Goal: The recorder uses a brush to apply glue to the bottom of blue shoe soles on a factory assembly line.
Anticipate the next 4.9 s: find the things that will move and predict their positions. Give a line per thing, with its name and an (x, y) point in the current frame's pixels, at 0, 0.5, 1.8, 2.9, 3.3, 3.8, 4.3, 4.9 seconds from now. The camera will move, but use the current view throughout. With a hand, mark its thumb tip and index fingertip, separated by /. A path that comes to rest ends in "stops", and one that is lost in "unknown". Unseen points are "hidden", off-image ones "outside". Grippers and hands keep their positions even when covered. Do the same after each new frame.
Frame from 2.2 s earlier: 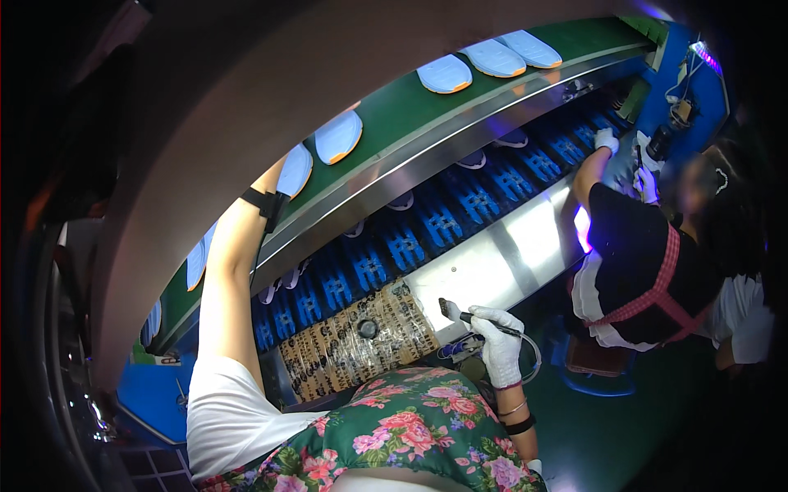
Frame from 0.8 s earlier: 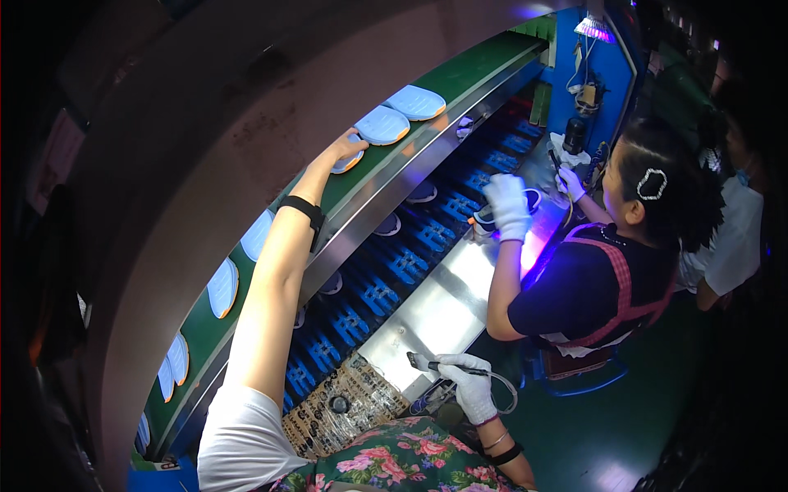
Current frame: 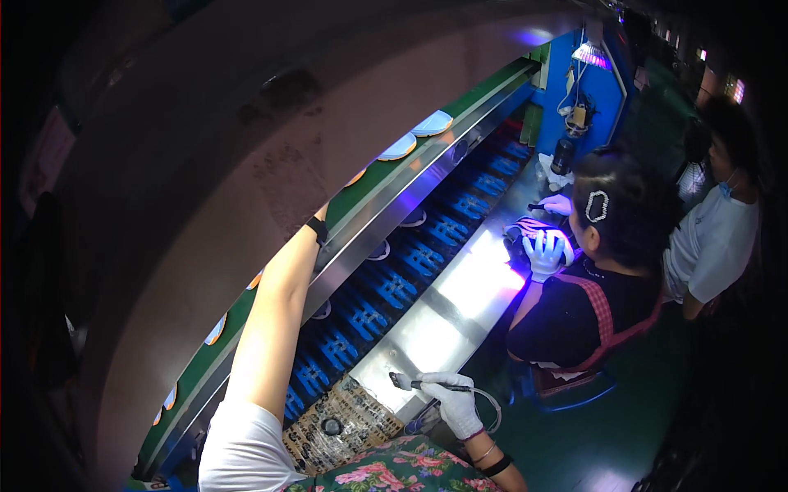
glue brush with hose: (421, 385) (429, 383) (442, 371) (448, 364) (449, 363) (451, 361) (452, 357) (454, 352)
blue sole with orange tip: (355, 177) (348, 152) stops
blue sole with orange tip: (396, 148) (402, 141) (387, 135) (414, 148) (411, 149) (408, 148) (403, 132) (395, 127)
blue sole with orange tip: (432, 124) (432, 124) (432, 124) (432, 124) (432, 124) (432, 124) (432, 124) (440, 108)
left hand: (370, 156)/(355, 141) (410, 136)/(382, 117) (429, 143)/(404, 123) (440, 130)/(409, 116) (432, 128)/(402, 119) (430, 130)/(401, 120) (432, 124)/(410, 114) (445, 118)/(411, 107)
right hand: (429, 388)/(426, 380) (436, 385)/(433, 378) (449, 374)/(446, 367) (454, 368)/(453, 360) unknown

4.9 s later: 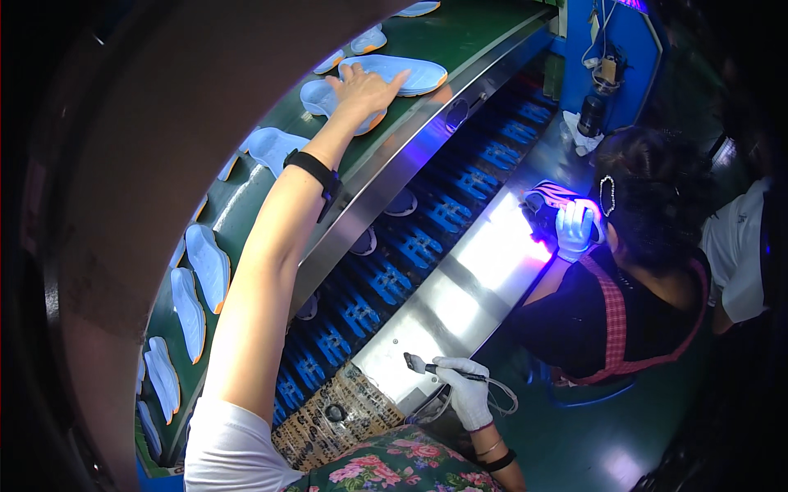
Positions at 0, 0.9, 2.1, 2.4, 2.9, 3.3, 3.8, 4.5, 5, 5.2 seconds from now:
glue brush with hose: (435, 368) (440, 360) (441, 347) (434, 359) (395, 392) (369, 389) (294, 437) (267, 445) (269, 460) (269, 452)
blue sole with orange tip: hidden hidden hidden hidden (256, 293) (311, 418) (336, 447) (310, 434) stops
blue sole with orange tip: (396, 75) (412, 66) (404, 72) (404, 72) (404, 72) (404, 72) (404, 72) (404, 72) (404, 72) hidden
left hand: (413, 84)/(375, 75) (411, 39)/(399, 39) (260, 50)/(265, 46) (215, 89)/(218, 87) (182, 240)/(191, 230) (265, 355)/(278, 359) (304, 427)/(351, 440) (269, 432)/(310, 410) (272, 438)/(311, 411) (275, 435)/(314, 412)
right hand: (441, 372)/(440, 364) (448, 362)/(448, 354) (443, 354)/(440, 347) (437, 363)/(435, 355) (396, 395)/(393, 387) (378, 392)/(374, 382) (303, 443)/(298, 430) (279, 457)/(269, 451) (283, 469)/(266, 466) (287, 471)/(266, 467)

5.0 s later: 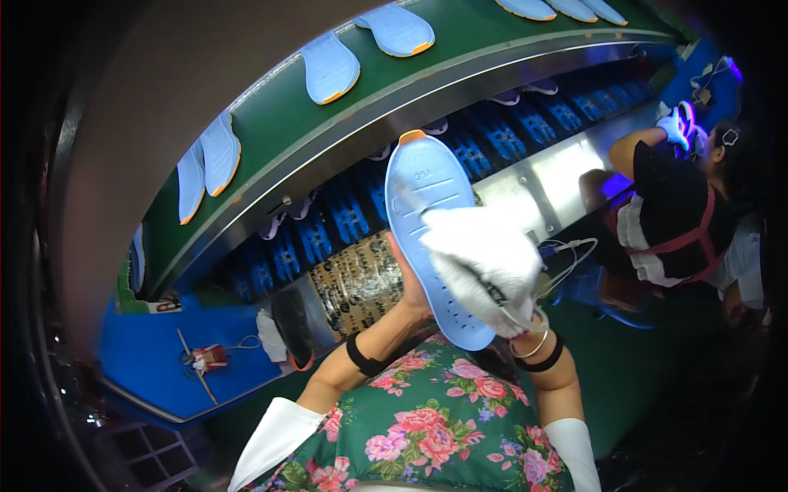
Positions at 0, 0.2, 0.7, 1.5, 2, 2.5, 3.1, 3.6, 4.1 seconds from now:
glue brush with hose: (437, 234) (435, 222) (432, 235) (430, 257) (423, 291) (419, 283) (414, 305) (418, 285) (475, 241)
blue sole with orange tip: (437, 240) (440, 234) (426, 237) (415, 229) (394, 216) (395, 197) (424, 198) (447, 211) (424, 149)
left hand: (383, 234)/(445, 210) (388, 231)/(449, 212) (381, 229)/(442, 212) (359, 221)/(426, 207) (335, 212)/(427, 205) (335, 186)/(424, 182) (362, 155)/(449, 173) (421, 164)/(450, 184) (383, 111)/(449, 126)
right hand: (444, 259)/(435, 240) (438, 268)/(422, 249) (444, 269)/(438, 254) (440, 296)/(429, 287) (436, 315)/(430, 307) (428, 318)/(414, 306) (430, 323)/(422, 317) (436, 315)/(423, 311) (489, 250)/(487, 238)

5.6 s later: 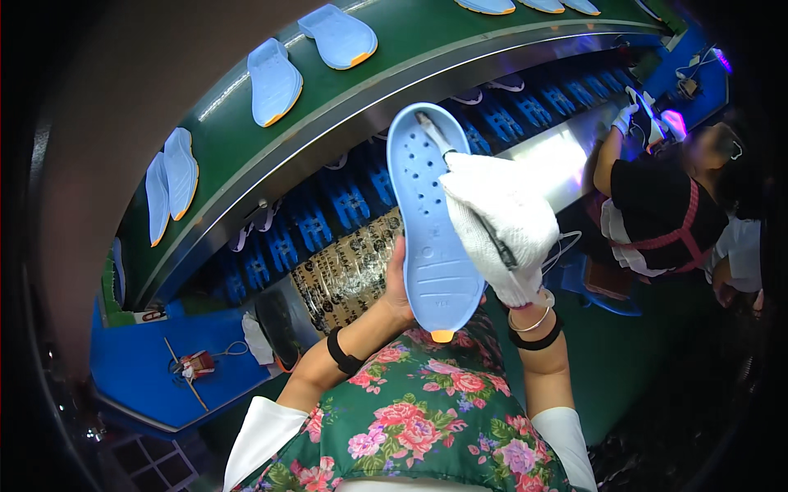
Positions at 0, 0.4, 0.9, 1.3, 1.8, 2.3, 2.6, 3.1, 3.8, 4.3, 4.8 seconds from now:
glue brush with hose: (453, 160) (446, 192) (416, 232) (410, 258) (432, 240) (409, 295) (407, 291) (421, 277) (414, 307) (424, 274) (436, 275)
blue sole with orange tip: (435, 221) (429, 227) (402, 207) (389, 197) (380, 188) (380, 188) (387, 177) (411, 184) (460, 197) (451, 176) (430, 173)
left hand: (382, 231)/(451, 226) (381, 239)/(452, 226) (373, 222)/(434, 211) (352, 211)/(427, 189) (341, 204)/(427, 183) (339, 200)/(423, 181) (340, 184)/(425, 174) (342, 172)/(438, 172) (410, 171)/(454, 182) (378, 152)/(455, 165) (376, 164)/(443, 174)
right hand: (458, 207)/(454, 189) (448, 248)/(437, 223) (429, 263)/(421, 249) (425, 275)/(419, 264) (435, 278)/(430, 265) (420, 314)/(414, 307) (419, 311)/(414, 308) (432, 302)/(430, 296) (435, 335)/(422, 327) (428, 309)/(426, 306) (444, 292)/(441, 283)

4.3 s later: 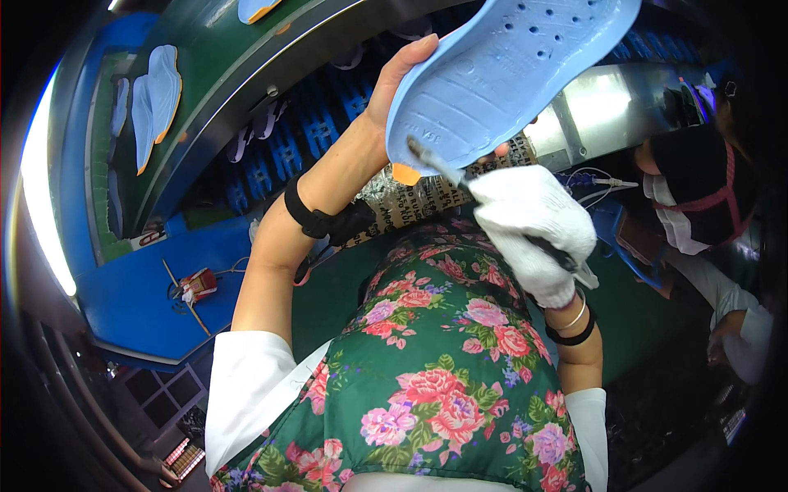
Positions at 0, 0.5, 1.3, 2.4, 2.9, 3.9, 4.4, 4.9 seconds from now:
glue brush with hose: (470, 187) (486, 192) (496, 156) (682, 194) (643, 146) (633, 144) (634, 140) (640, 134)
blue sole with orange tip: (502, 76) (473, 72) (457, 86) (580, 3) hidden hidden hidden hidden
left hand: (417, 26)/(514, 61) (411, 46)/(495, 70) (414, 68)/(493, 89) outside/(649, 25) unknown
right hand: (470, 235)/(471, 232) (493, 215)/(492, 202) (488, 194)/(487, 180) (682, 206)/(691, 203) (646, 157)/(648, 151) (633, 147)/(635, 142) (634, 143)/(635, 138) (640, 139)/(641, 134)

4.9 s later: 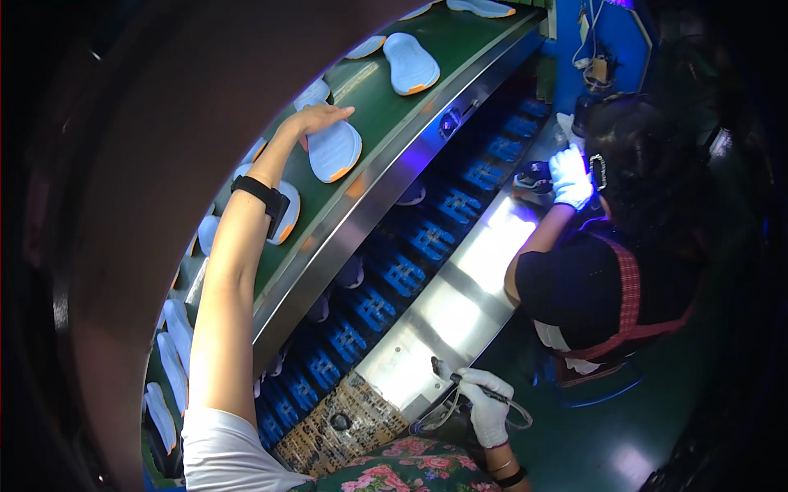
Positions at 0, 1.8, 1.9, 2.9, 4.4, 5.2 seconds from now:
glue brush with hose: (463, 380) (457, 378) (456, 378) (397, 355) (396, 344) (387, 369)
blue sole with orange tip: (411, 63) (411, 50) (412, 49) (435, 57) stops
blue sole with orange tip: (330, 143) (363, 117) stops
left hand: (355, 108)/(345, 115) (430, 88)/(431, 77) (433, 87)/(432, 73) (364, 75)/(380, 64) (344, 87)/(364, 76) (277, 115)/(273, 101)
right hand: (465, 384)/(465, 377) (460, 386)/(460, 379) (460, 386)/(460, 378) (429, 333)/(432, 319) (570, 177)/(557, 176) (406, 367)/(402, 359)

